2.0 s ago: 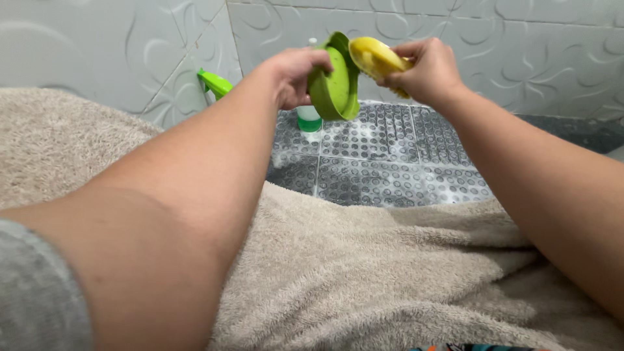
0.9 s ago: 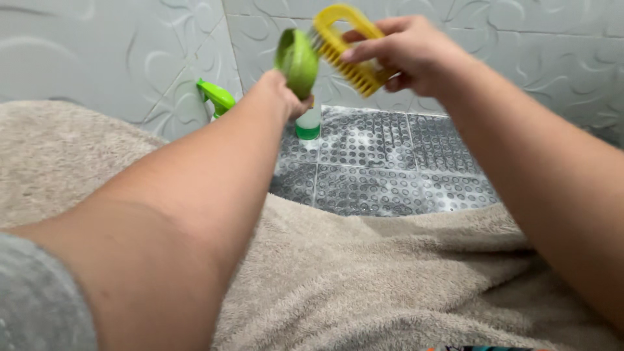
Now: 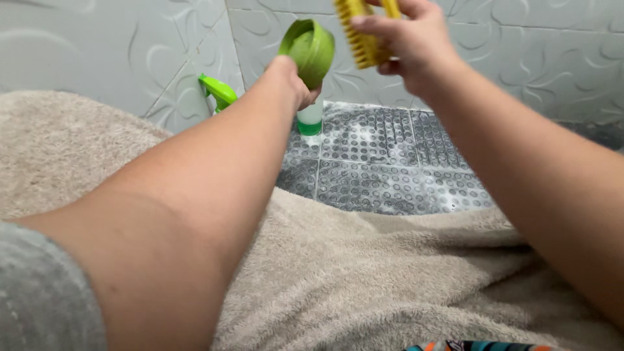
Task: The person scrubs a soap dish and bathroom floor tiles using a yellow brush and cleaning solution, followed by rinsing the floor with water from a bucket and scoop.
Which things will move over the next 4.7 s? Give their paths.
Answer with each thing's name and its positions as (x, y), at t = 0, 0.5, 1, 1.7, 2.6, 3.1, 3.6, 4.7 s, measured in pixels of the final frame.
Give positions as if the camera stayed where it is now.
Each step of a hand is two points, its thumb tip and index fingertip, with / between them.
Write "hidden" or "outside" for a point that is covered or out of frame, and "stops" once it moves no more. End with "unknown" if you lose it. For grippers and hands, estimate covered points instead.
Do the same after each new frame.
green oval soap dish base: (308, 52) (320, 45) (310, 48) (337, 68) (347, 79) (341, 92) (337, 106) (342, 81)
yellow scrub brush: (368, 24) (374, 25) (353, 33) (376, 28) (384, 30) (377, 45) (378, 71) (376, 78)
left hand: (287, 63)/(302, 66) (297, 59)/(308, 70) (289, 58)/(304, 67) (318, 58)/(329, 76) (337, 51)/(340, 86) (334, 69)/(338, 97) (331, 82)/(333, 109) (329, 67)/(344, 84)
right hand: (358, 24)/(366, 8) (357, 12)/(367, 10) (345, 31)/(352, 13) (365, 18)/(370, 5) (376, 23)/(379, 17) (370, 46)/(377, 36) (368, 66)/(376, 69) (379, 55)/(378, 71)

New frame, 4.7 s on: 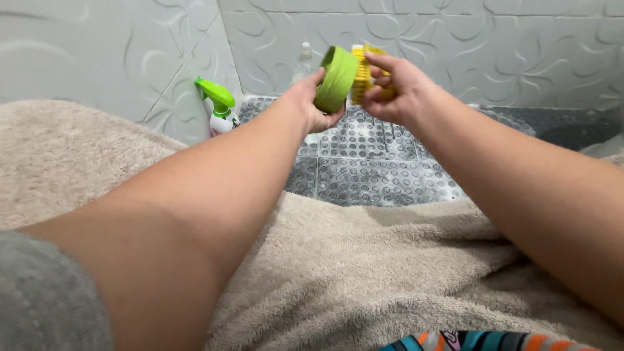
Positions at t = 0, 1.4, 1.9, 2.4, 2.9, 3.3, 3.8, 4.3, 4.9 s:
green oval soap dish base: (336, 79) (321, 98) (312, 99) (314, 106) (300, 163) (306, 166) stops
green slotted soap dish insert: hidden hidden hidden hidden hidden hidden hidden (237, 169) (354, 91)
yellow scrub brush: (370, 75) (348, 77) (346, 96) (352, 107) (357, 133) (358, 144) (360, 135) (359, 121) (385, 116)
left hand: (322, 65)/(339, 82) (316, 55)/(342, 83) (315, 60)/(334, 86) (316, 68)/(330, 91) (289, 153)/(297, 161) (303, 168)/(308, 170) (289, 168)/(280, 169) (294, 134)/(296, 140) (331, 84)/(343, 90)
right hand: (372, 52)/(372, 68) (362, 98)/(358, 65) (348, 107)/(341, 91) (355, 118)/(351, 98) (356, 131)/(356, 128) (358, 142)/(356, 140) (360, 134)/(359, 132) (361, 119)/(360, 118) (377, 84)/(375, 96)

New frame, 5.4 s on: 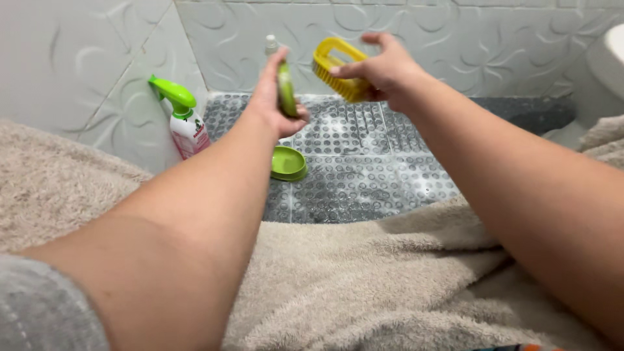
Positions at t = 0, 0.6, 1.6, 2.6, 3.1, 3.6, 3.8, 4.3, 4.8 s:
green slotted soap dish insert: (286, 91) (287, 90) (313, 99) (308, 104) (316, 97) (316, 105) (316, 101) (317, 103) (318, 96)
yellow scrub brush: (343, 70) (325, 74) (352, 61) (325, 76) (350, 73) (338, 78) (357, 77) (342, 74) (363, 75)
left hand: (282, 51)/(293, 88) (267, 62)/(284, 83) (286, 67)/(322, 88) (291, 56)/(330, 85) (295, 56)/(335, 89) (300, 63)/(336, 98) (296, 63)/(335, 95) (301, 61)/(338, 98) (298, 58)/(336, 95)
right hand: (336, 71)/(362, 41) (321, 77)/(330, 74) (356, 43)/(351, 60) (322, 87)/(324, 66) (348, 90)/(349, 64) (338, 95)/(334, 66) (352, 92)/(354, 65) (349, 94)/(347, 78) (366, 92)/(364, 73)

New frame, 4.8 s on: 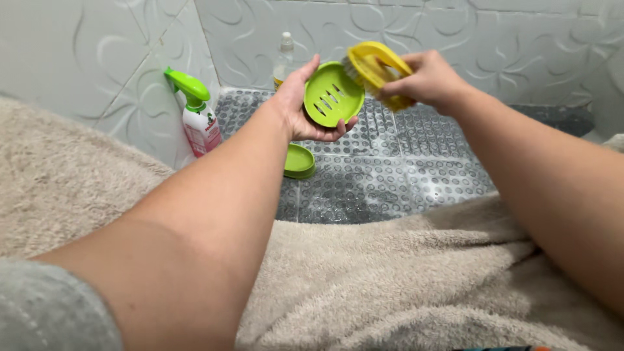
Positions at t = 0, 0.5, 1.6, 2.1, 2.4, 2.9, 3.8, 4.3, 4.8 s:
green slotted soap dish insert: (333, 95) (333, 95) (324, 94) (289, 69) (291, 76) (330, 86) (339, 94) (340, 99) (332, 86)
yellow scrub brush: (380, 75) (365, 71) (374, 75) (391, 80) (380, 89) (372, 70) (354, 64) stops
left hand: (316, 56)/(352, 94) (316, 56)/(354, 94) (303, 81)/(305, 63) (282, 79)/(278, 75) (282, 82)/(283, 80) (313, 85)/(309, 63) (321, 82)/(325, 66) (326, 89)/(323, 64) (317, 79)/(315, 59)
right hand: (382, 93)/(381, 74) (372, 94)/(371, 72) (376, 94)/(375, 65) (386, 97)/(392, 74) (378, 109)/(383, 82) (374, 97)/(379, 67) (369, 91)/(364, 47) (368, 91)/(368, 49) (363, 91)/(365, 62)

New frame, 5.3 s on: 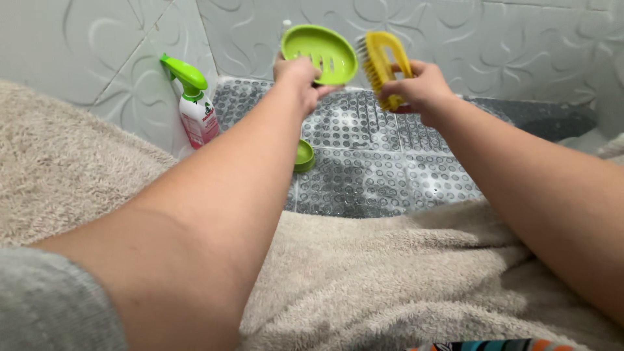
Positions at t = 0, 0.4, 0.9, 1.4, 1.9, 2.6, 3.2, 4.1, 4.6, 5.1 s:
green slotted soap dish insert: (319, 56) (330, 49) (320, 48) (323, 60) (326, 67) (336, 76) (326, 69) (309, 56) (325, 61) (321, 66)
yellow scrub brush: (385, 69) (390, 43) (393, 46) (367, 75) (357, 82) (353, 89) (385, 67) (353, 89) stops
left hand: (312, 71)/(291, 47) (324, 66)/(324, 64) (304, 49)/(296, 34) (301, 65)/(303, 37) (305, 66)/(314, 48) (320, 59)/(326, 53) (319, 80)/(311, 65) (301, 67)/(305, 63) (314, 65)/(317, 68) (314, 68)/(314, 74)
right hand: (381, 95)/(387, 70) (377, 59)/(376, 55) (380, 70)/(392, 52) (375, 104)/(377, 60) (373, 109)/(365, 69) (370, 106)/(362, 72) (385, 92)/(385, 63) (364, 115)/(362, 80) (373, 107)/(366, 75) (370, 109)/(362, 80)

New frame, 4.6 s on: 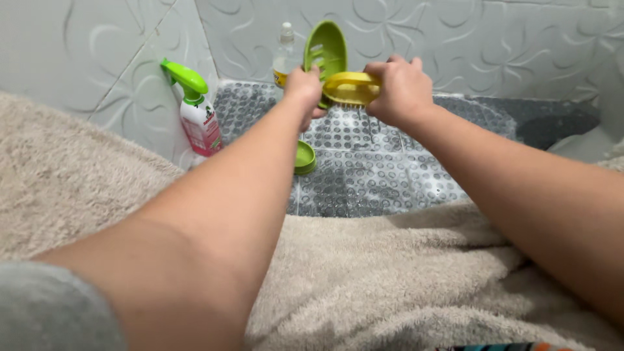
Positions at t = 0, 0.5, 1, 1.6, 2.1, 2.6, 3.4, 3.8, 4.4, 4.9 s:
green slotted soap dish insert: (325, 62) (321, 67) (323, 75) (311, 66) (318, 70) (323, 70) (318, 96) (326, 101) (336, 113) (342, 101)
yellow scrub brush: (353, 90) (354, 93) (366, 71) (363, 69) (335, 104) (344, 97) (348, 109) (352, 104) (368, 93) (354, 86)
left hand: (314, 66)/(317, 70) (314, 70)/(314, 76) (310, 71)/(316, 71) (306, 74)/(288, 50) (304, 78)/(304, 41) (309, 74)/(311, 40) (310, 88)/(307, 69) (319, 105)/(322, 79) (318, 107)/(334, 101) (323, 96)/(332, 104)
right hand: (373, 108)/(366, 76) (370, 110)/(362, 81) (381, 94)/(379, 60) (361, 90)/(355, 80) (355, 125)/(348, 97) (362, 109)/(357, 83) (371, 125)/(357, 99) (374, 122)/(360, 93) (388, 109)/(376, 79) (371, 92)/(354, 70)

